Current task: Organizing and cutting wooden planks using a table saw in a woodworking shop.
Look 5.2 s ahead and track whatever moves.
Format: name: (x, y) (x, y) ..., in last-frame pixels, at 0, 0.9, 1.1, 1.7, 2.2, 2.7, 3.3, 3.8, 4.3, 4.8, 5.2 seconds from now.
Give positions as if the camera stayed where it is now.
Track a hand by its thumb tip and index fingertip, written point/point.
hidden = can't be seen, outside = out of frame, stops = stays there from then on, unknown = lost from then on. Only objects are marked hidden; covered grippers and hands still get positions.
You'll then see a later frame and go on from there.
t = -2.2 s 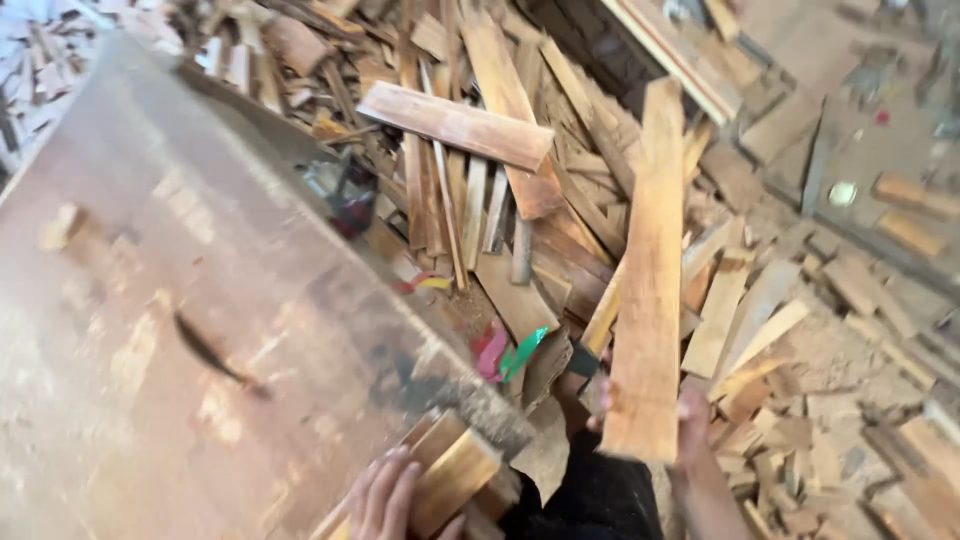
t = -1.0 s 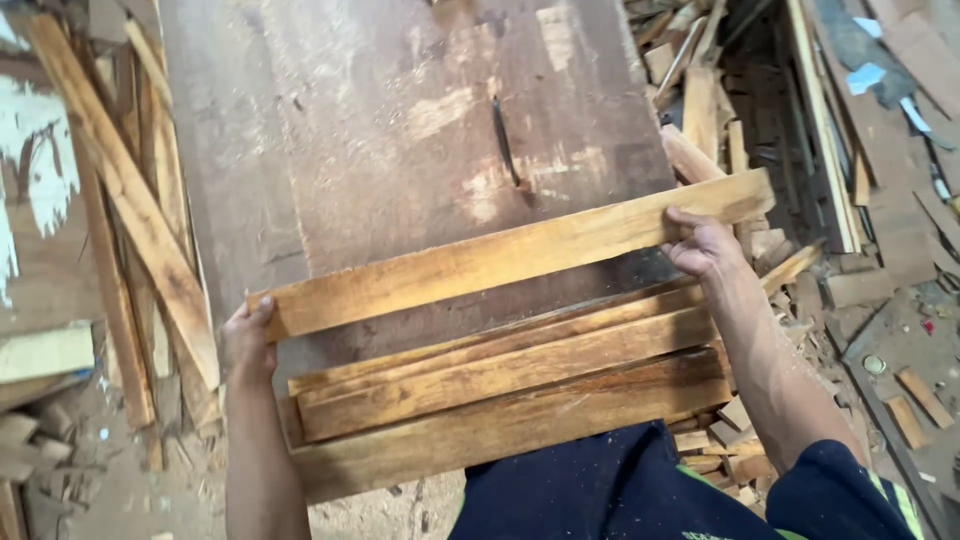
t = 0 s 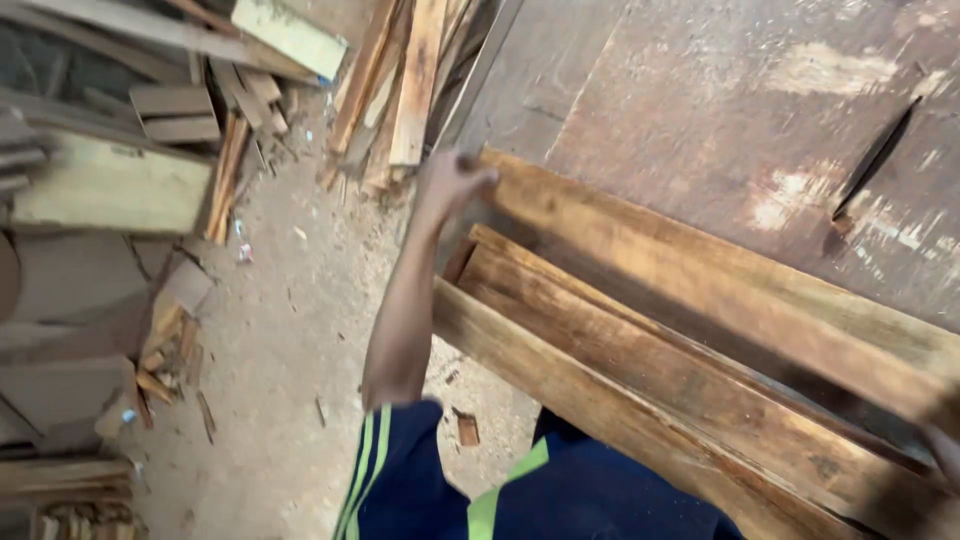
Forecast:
light wooden plank with bark-edged underside: (810, 300) (785, 280) (776, 252) (778, 159) (760, 108) (768, 83) (800, 107) outside (893, 398) (776, 384) (679, 369)
narrow orange-brown wooden plank: (720, 282) (659, 233) (605, 196) (606, 132) (618, 102) (628, 84) (612, 95) (639, 193) (786, 302) (731, 307) (687, 333)
left hand: (496, 181)/(483, 179) (508, 135)/(475, 119) (674, 217)/(679, 178) (736, 222)/(777, 180) (745, 194)/(795, 149) (752, 177)/(811, 128) (693, 174)/(753, 131) (728, 282)/(784, 237) (652, 277)/(688, 214) (632, 314)/(665, 248) (630, 317)/(622, 259)
right hand: (895, 397)/(881, 416) (912, 391)/(941, 335) (871, 344)/(892, 293) (871, 279)/(894, 231) (882, 257)/(910, 211) (898, 237)/(925, 189) outside (925, 352)/(924, 297) outside outside (905, 424)/(904, 391)

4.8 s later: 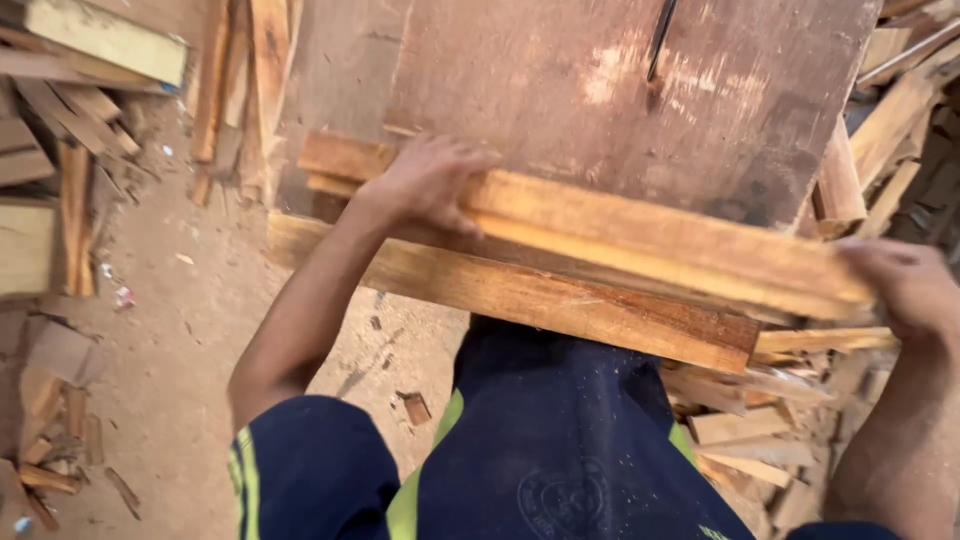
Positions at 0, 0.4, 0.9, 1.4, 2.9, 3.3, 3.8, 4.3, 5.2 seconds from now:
light wooden plank with bark-edged underside: (585, 251) (516, 266) (492, 249) (482, 198) (354, 251) (354, 251) (394, 203) outside (665, 317)
narrow orange-brown wooden plank: (578, 214) (541, 249) (541, 214) (534, 165) (198, 348) (154, 247) (128, 189) stops
stack of weathered wooden planks: (518, 288) (518, 288) (506, 277) (487, 215) (401, 135) stops
left hand: (479, 237)/(495, 166) (476, 240)/(455, 185) (481, 277)/(469, 264) (446, 220)/(446, 212) (295, 347)/(301, 341) (119, 254)/(122, 244) (429, 340)/(417, 311) (671, 509)/(676, 482) (678, 298)/(657, 231)
right hand: (848, 251)/(830, 246) (730, 276)/(729, 252) (658, 240)/(620, 217) (662, 255)/(637, 225) (430, 341)/(424, 322) (454, 286)/(500, 232) (481, 313)/(523, 258) outside (619, 430)/(619, 436)

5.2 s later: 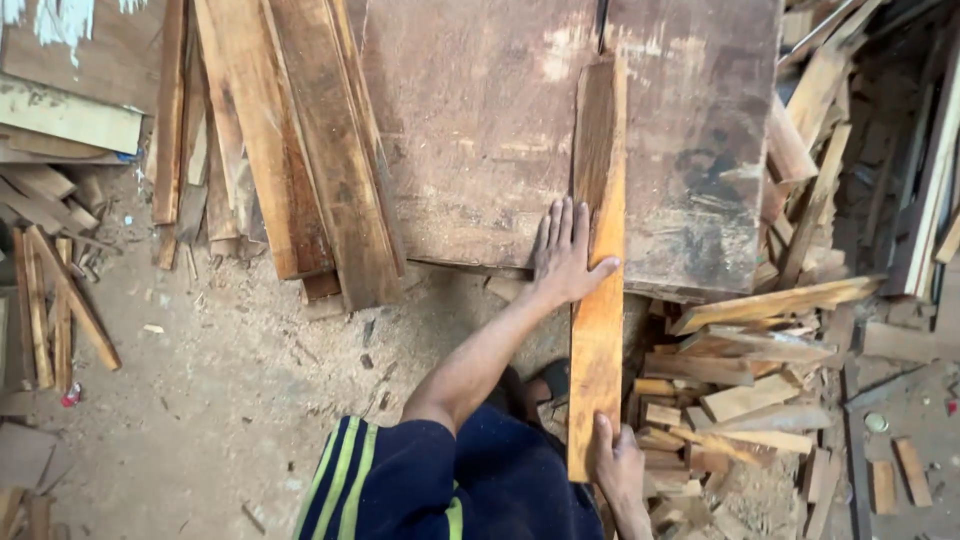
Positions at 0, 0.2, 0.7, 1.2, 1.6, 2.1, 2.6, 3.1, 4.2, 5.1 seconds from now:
light wooden plank with bark-edged underside: (598, 267) (594, 248) (593, 221) (591, 175) (588, 151) (611, 306) (681, 161) (689, 129) (679, 51) (685, 186)
left hand: (615, 260)/(577, 202) (612, 250)/(577, 193) (612, 239)/(579, 179) (610, 238)/(575, 174) (604, 247)/(567, 184) (555, 280)/(516, 235) (534, 230)/(508, 178) (532, 177)/(522, 137) (527, 133)/(525, 97) (482, 124)/(474, 126)
right hand: (603, 418)/(609, 429) (591, 405)/(599, 420) (595, 383)/(604, 399) (597, 326)/(606, 348) (591, 312)/(601, 333) (734, 439)/(757, 442) (791, 201)/(820, 159) (645, 205)/(642, 169) (645, 126)/(642, 108) (584, 279)/(596, 228)

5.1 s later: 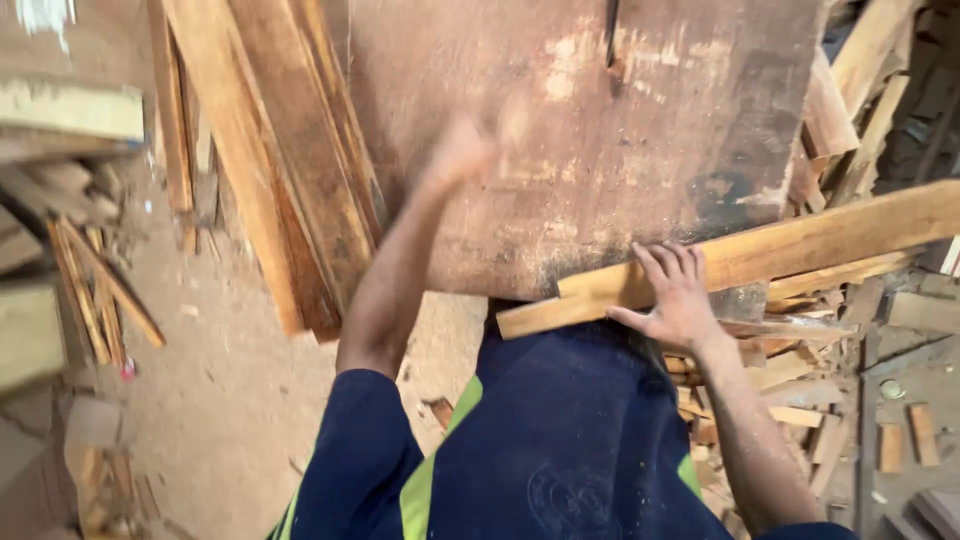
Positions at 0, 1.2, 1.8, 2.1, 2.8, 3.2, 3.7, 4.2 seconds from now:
light wooden plank with bark-edged underside: (750, 258) (624, 346) (636, 243) (636, 226) (618, 285) (621, 312) (756, 226) (660, 246)
left hand: (506, 129)/(497, 127) (643, 385)/(597, 309) (660, 295)/(621, 223) (659, 274)/(619, 203) (655, 298)/(612, 223) (647, 347)/(615, 272) (729, 290)/(743, 179) (698, 291)/(693, 261)
right hand: (615, 305)/(633, 248) (594, 466)/(595, 453) (615, 405)/(606, 414) (614, 387)/(605, 399) (606, 412)/(594, 422) (594, 441)/(582, 454) (582, 341)/(560, 339) (807, 388)/(833, 359)

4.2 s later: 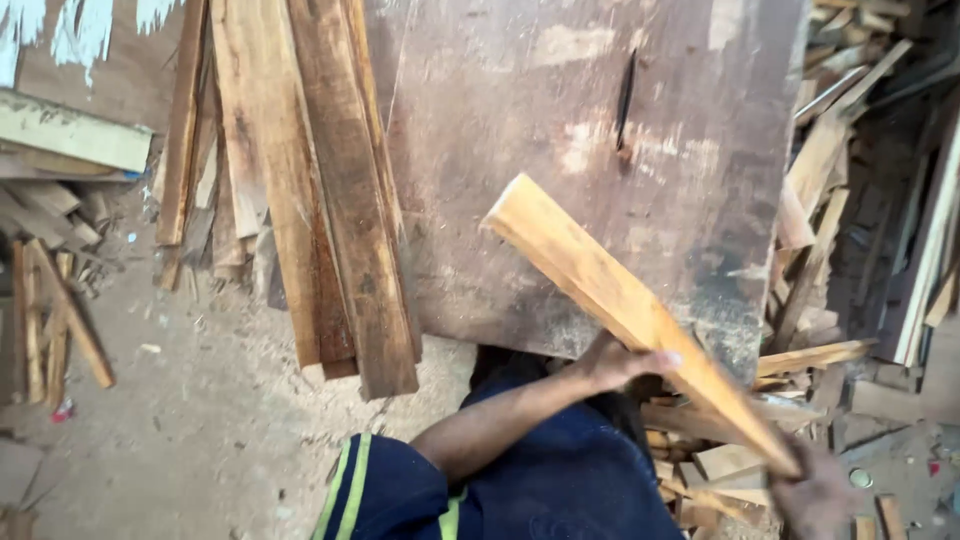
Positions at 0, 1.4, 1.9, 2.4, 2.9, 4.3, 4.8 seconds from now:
light wooden plank with bark-edged underside: (638, 315) (735, 296) (733, 269) (734, 228) (735, 225) (740, 206) (745, 182)
left hand: (674, 357)/(668, 330) (503, 315)/(591, 279) (507, 292)/(586, 242) (516, 255)/(588, 200) (518, 253)/(591, 196) (563, 216)/(567, 173) (565, 180)/(567, 148)
right hand: (769, 463)/(791, 435) (656, 326)/(652, 286) (657, 301)/(657, 263) (660, 261)/(666, 228) (660, 261)/(664, 228) (663, 236)/(669, 204) (668, 206)/(669, 168)

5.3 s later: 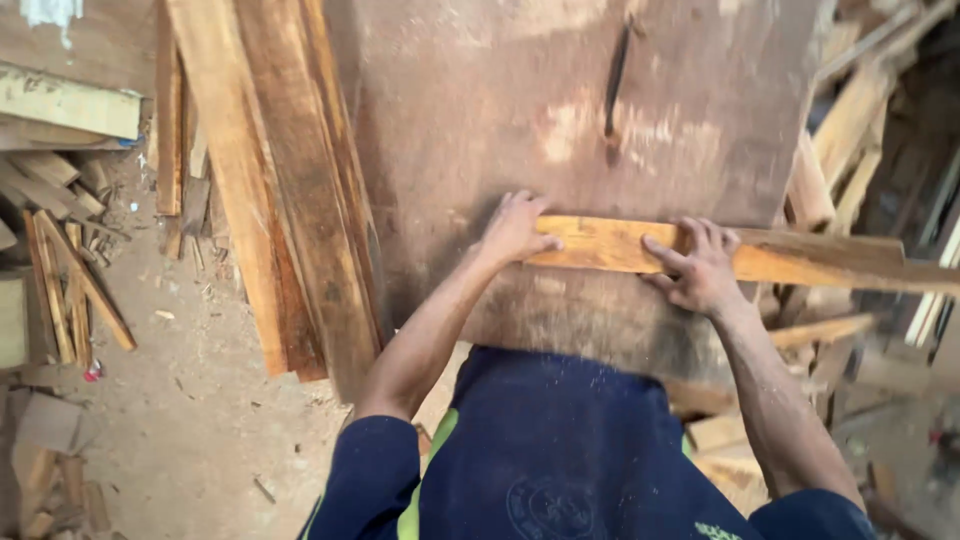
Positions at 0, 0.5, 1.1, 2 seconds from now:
light wooden plank with bark-edged underside: (750, 255) (731, 318) (774, 255) (10, 465)
small wood corner offcut: (555, 225) (532, 192) hidden hidden
left hand: (560, 245)/(555, 207) (522, 178)/(514, 180) (566, 361)/(543, 297) (105, 414)/(114, 406)
right hand: (651, 282)/(648, 245) (620, 326)/(622, 291) (606, 352)/(573, 327) (443, 352)/(430, 329)

